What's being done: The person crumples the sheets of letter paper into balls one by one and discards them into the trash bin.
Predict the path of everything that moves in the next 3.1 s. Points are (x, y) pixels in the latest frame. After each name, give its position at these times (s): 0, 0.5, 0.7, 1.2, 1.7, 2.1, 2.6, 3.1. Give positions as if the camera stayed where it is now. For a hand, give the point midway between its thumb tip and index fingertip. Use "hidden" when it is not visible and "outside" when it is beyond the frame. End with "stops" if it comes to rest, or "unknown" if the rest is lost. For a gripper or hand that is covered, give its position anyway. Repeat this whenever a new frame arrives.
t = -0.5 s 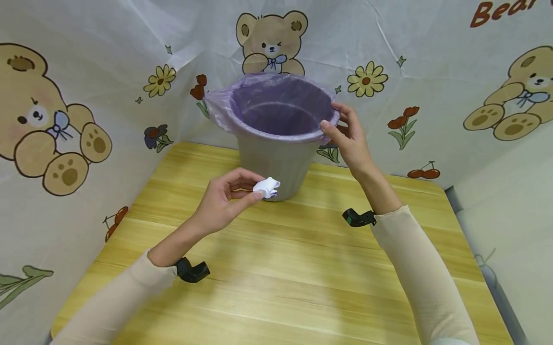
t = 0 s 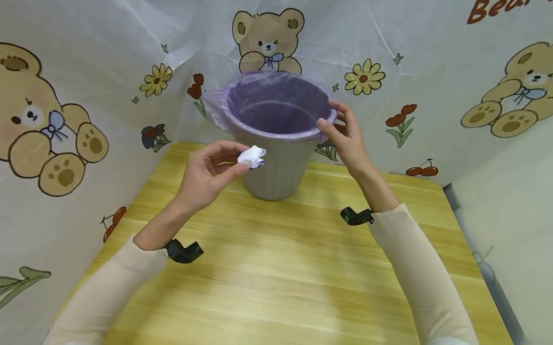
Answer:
crumpled white paper ball: (252, 157) (250, 134) (251, 122) (251, 100) (258, 87) (264, 86) (266, 96) hidden
left hand: (249, 159) (249, 135) (249, 124) (250, 102) (258, 87) (266, 85) (268, 95) (270, 89)

